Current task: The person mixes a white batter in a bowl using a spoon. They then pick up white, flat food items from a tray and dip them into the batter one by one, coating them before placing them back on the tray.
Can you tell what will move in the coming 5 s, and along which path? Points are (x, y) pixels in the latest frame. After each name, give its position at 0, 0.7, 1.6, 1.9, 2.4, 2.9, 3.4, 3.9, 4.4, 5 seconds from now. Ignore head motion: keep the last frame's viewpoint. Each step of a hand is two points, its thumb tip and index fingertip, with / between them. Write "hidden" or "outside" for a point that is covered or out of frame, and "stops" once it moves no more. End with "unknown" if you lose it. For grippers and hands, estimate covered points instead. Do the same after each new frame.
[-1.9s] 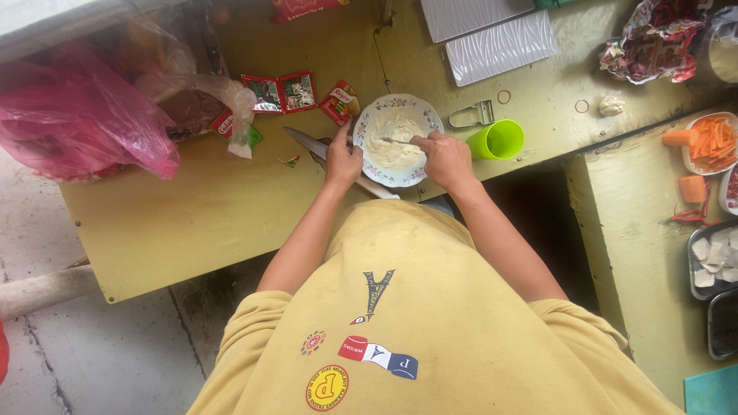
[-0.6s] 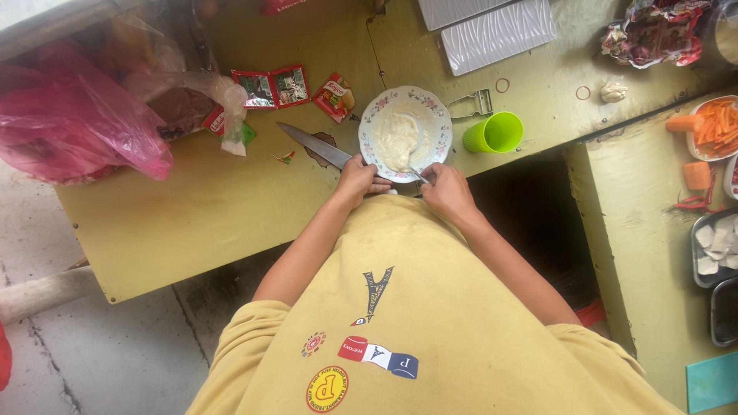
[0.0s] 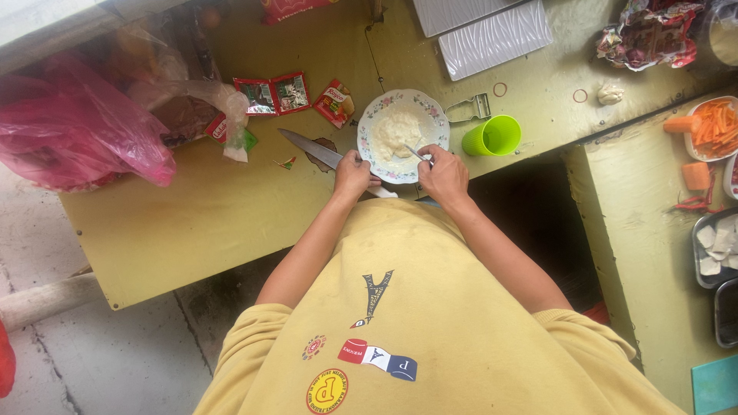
metal spoon: (414, 152) (429, 151) (415, 151) (426, 155) (424, 141) (413, 161) (417, 158) (419, 138) (410, 161) (422, 164)
left hand: (367, 161)/(368, 158) (352, 159)/(343, 131) (351, 157)/(346, 133) (351, 154)/(349, 131) (356, 159)/(352, 130) (358, 160)/(353, 138) (359, 161)/(354, 141) (359, 157)/(356, 135) stops
right hand: (426, 163)/(421, 153) (444, 162)/(442, 153) (430, 159)/(424, 154) (443, 163)/(440, 158) (437, 154)/(434, 147) (422, 167)/(420, 160) (427, 163)/(425, 160) (435, 151)/(432, 143) (419, 167)/(417, 163) (441, 173)/(441, 170)

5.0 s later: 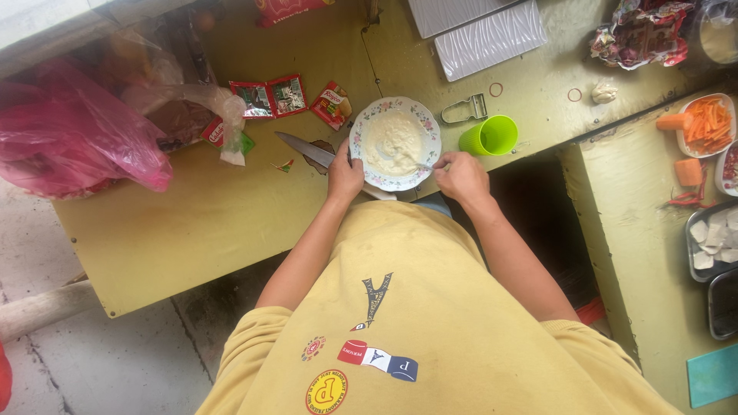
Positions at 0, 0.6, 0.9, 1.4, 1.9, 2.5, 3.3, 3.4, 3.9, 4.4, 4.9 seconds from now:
floral bowl of batter: (394, 143) (396, 145) (395, 145) (393, 142) (393, 142) (393, 141) (396, 143) (395, 143) (389, 145) (386, 164) (419, 184)
metal spoon: (420, 165) (430, 146) (408, 158) (409, 157) (428, 157) (412, 135) (430, 155) (425, 166) (414, 151) (414, 185) (435, 203)
left hand: (356, 159)/(351, 136) (356, 159)/(351, 135) (356, 159)/(350, 135) (353, 158)/(349, 133) (355, 162)/(354, 145) (356, 161)/(354, 145) (358, 162)/(356, 146) (358, 163)/(355, 148) (355, 164)/(355, 152) (357, 192)/(351, 174) (387, 209)/(384, 174)
right hand: (439, 173)/(438, 170) (441, 157)/(441, 153) (414, 165)/(412, 163) (413, 165)/(411, 159) (448, 175)/(440, 164) (422, 153)/(420, 144) (436, 167)/(437, 161) (433, 178)/(432, 173) (426, 170)/(422, 155) (428, 197)/(424, 187) (451, 216)/(448, 209)

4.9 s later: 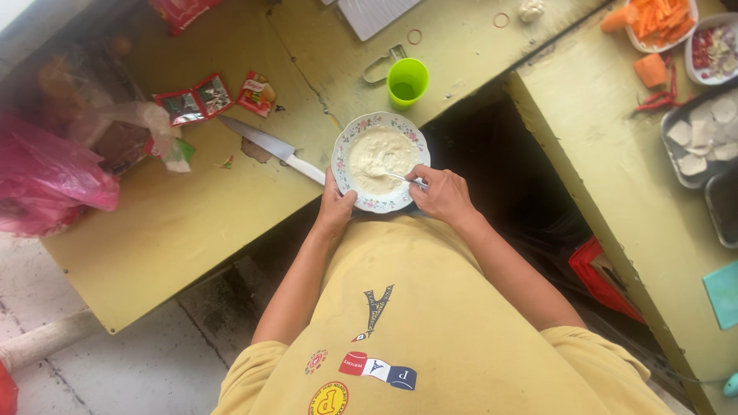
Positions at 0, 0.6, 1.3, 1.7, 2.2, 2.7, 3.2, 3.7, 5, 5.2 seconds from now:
floral bowl of batter: (381, 161) (600, 175) (689, 229) (692, 232) (723, 250) (725, 242) (693, 224) (644, 179) (602, 135) (664, 136)
metal spoon: (397, 176) (634, 221) outside outside outside outside outside (699, 235) (668, 187) (668, 187)
left hand: (355, 193)/(345, 160) (552, 196)/(564, 160) (639, 229)/(663, 202) (644, 223)/(664, 202) (683, 228)/(707, 213) (674, 234)/(694, 212) (642, 223)/(660, 201) (599, 184)/(611, 161) (576, 113)/(561, 99) (632, 122)/(645, 102)
right hand: (414, 186)/(411, 179) (621, 236)/(622, 229) (736, 285)/outside (737, 315)/outside outside (737, 309)/outside (719, 292)/(714, 286) (675, 244)/(671, 237) outside outside

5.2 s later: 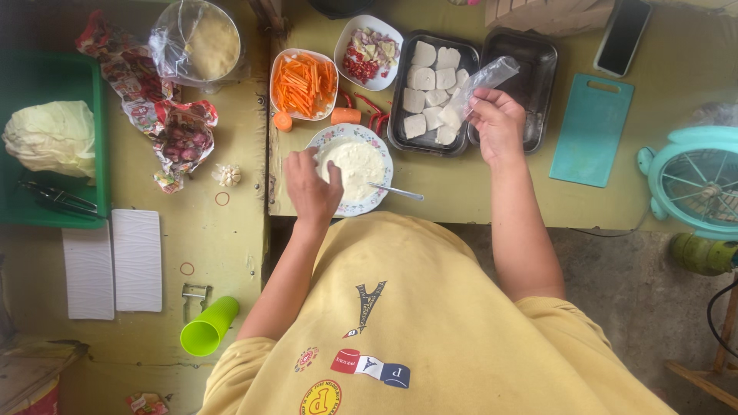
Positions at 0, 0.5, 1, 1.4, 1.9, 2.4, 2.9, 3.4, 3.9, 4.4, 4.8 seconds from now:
floral bowl of batter: (348, 169) (348, 169) (348, 169) (348, 169) (348, 169) (348, 169) (354, 127) (353, 123) stops
metal spoon: (394, 190) (394, 190) (394, 190) (394, 190) (394, 190) (394, 190) (394, 190) (394, 190) (394, 190) (381, 137) (396, 128)
small clear plastic bag: (476, 90) (522, 143) (519, 156) (526, 123) stops
white food slice: (415, 126) (415, 126) (415, 126) (415, 126) (415, 126) (415, 126) (417, 79) (448, 68) (385, 101) (359, 106) (359, 106)
left hand: (329, 163)/(317, 150) (483, 187)/(499, 145) (490, 201)/(495, 165) (476, 188)/(479, 167) (399, 145)/(397, 132) (308, 148)/(291, 136) (323, 155)/(325, 149) stops
right hand: (475, 100)/(478, 94) (526, 151)/(534, 148) (530, 159)/(532, 152) (547, 152)/(552, 136) (481, 118)/(489, 108) (420, 99)/(412, 72) (421, 91)/(420, 78) (447, 78)/(453, 74) (389, 109)/(393, 101) (393, 131)/(408, 127) (404, 139)/(410, 142)

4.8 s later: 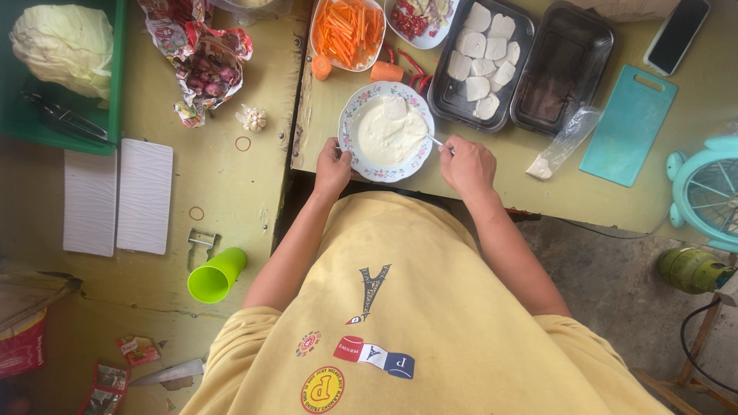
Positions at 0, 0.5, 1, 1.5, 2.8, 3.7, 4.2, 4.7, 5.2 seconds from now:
floral bowl of batter: (386, 131) (386, 133) (386, 133) (386, 132) (389, 135) (387, 123) (385, 117) (381, 113) (376, 110)
metal spoon: (434, 139) (405, 136) (415, 120) (419, 150) (419, 137) (438, 84) stops
white food slice: (395, 108) (393, 113) (391, 112) (387, 111) (392, 118) (370, 106) stops
white food slice: (477, 88) (477, 88) (477, 88) (477, 88) (477, 88) (477, 88) (470, 58) (444, 55) (394, 89)
left hand: (349, 151)/(351, 144) (349, 152)/(351, 145) (350, 152)/(352, 146) (350, 151)/(351, 145) (351, 152)/(353, 147) (364, 160)/(361, 149) (371, 160)/(367, 149) stops
right hand: (438, 150)/(443, 153) (410, 146)/(414, 150) (425, 131)/(428, 132) (428, 156)/(433, 160) (430, 142)/(427, 146) (462, 89)/(485, 67) (466, 67)/(473, 58) (447, 62)/(450, 52) (441, 63)/(441, 46)

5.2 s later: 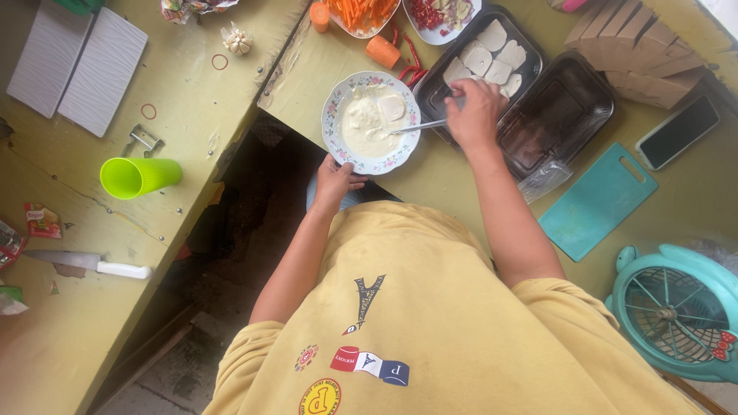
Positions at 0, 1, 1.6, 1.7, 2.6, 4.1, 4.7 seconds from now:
metal spoon: (417, 127) (420, 129) (405, 166) (403, 163) (427, 129) (441, 130) (443, 127)
right hand: (445, 103)/(450, 88) (431, 135)/(435, 129) (425, 170)/(422, 169) (425, 166)/(420, 165) (442, 139)/(440, 133) (449, 147)/(449, 146) (474, 124)/(479, 115)

